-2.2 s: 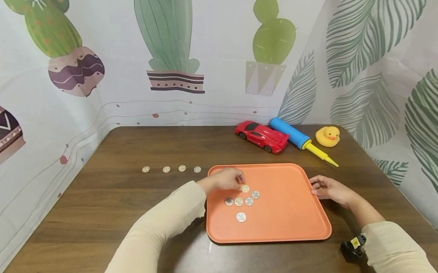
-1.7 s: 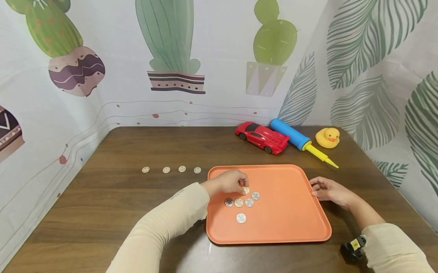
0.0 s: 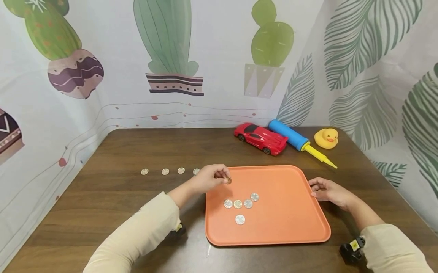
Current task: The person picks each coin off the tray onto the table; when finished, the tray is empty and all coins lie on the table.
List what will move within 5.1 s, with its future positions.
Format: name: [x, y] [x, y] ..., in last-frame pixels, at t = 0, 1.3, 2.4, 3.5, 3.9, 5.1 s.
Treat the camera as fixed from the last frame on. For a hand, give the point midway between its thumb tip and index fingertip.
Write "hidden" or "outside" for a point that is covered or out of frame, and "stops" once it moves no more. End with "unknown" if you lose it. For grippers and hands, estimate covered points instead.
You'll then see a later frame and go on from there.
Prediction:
gold coin: [228, 180] [195, 184] stops
left hand: [229, 180] [195, 182] [199, 180] [226, 199] [229, 203] [228, 197]

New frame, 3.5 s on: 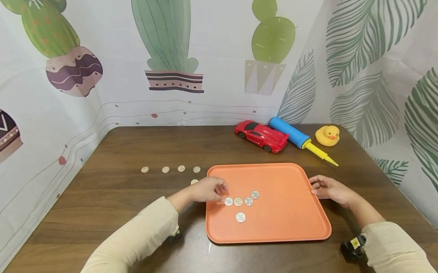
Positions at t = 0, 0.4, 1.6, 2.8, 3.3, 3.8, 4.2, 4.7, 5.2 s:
silver coin: [229, 202] [229, 202] [227, 196] [193, 181] [181, 182] [179, 182] stops
left hand: [226, 197] [229, 201] [228, 195] [193, 180] [181, 180] [178, 181] [177, 182] [177, 181] [181, 178]

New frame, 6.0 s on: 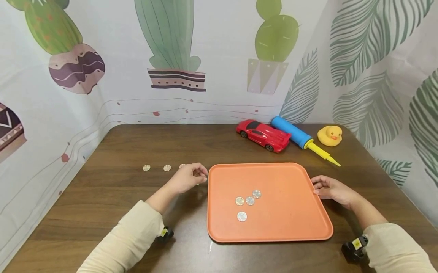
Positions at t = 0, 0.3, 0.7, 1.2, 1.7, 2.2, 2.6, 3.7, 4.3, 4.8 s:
gold coin: [240, 201] [240, 201] [240, 201] [240, 201] [241, 202] [241, 203] [239, 201] [223, 190] [202, 183] [187, 177]
left hand: [207, 178] [219, 182] [232, 193] [237, 201] [240, 204] [242, 204] [240, 202] [224, 189] [204, 181] [189, 176]

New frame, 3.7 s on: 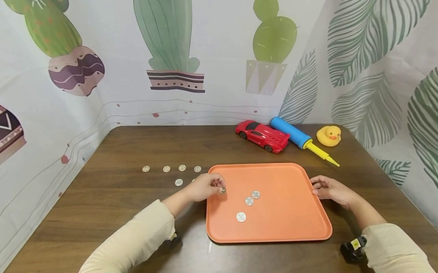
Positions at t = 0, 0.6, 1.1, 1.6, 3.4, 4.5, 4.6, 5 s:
gold coin: [222, 190] [202, 183] [186, 178] [175, 177] [163, 183] hidden hidden hidden
left hand: [223, 190] [203, 182] [188, 177] [175, 176] [162, 182] [178, 175] [182, 175] [200, 177]

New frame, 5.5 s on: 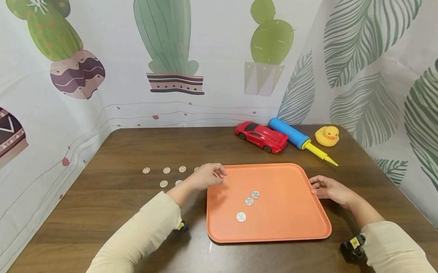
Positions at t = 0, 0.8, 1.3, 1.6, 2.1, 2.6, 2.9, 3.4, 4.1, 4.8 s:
silver coin: [255, 195] [255, 195] [257, 195] [258, 196] [259, 196] [260, 194] [259, 191] [245, 185] [202, 184] [162, 179]
left hand: [226, 179] [251, 187] [259, 194] [261, 196] [261, 198] [261, 194] [261, 190] [246, 184] [203, 183] [161, 178]

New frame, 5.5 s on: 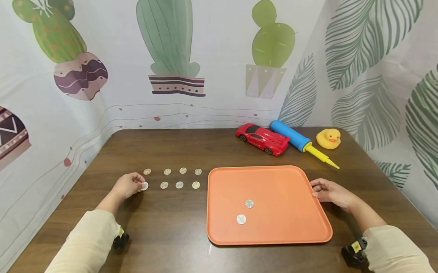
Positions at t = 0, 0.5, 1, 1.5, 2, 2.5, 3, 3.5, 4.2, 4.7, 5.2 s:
left hand: [144, 185] [143, 186] [141, 185] [155, 181] [178, 180] [203, 182] [230, 186] [249, 197] [252, 205] stops

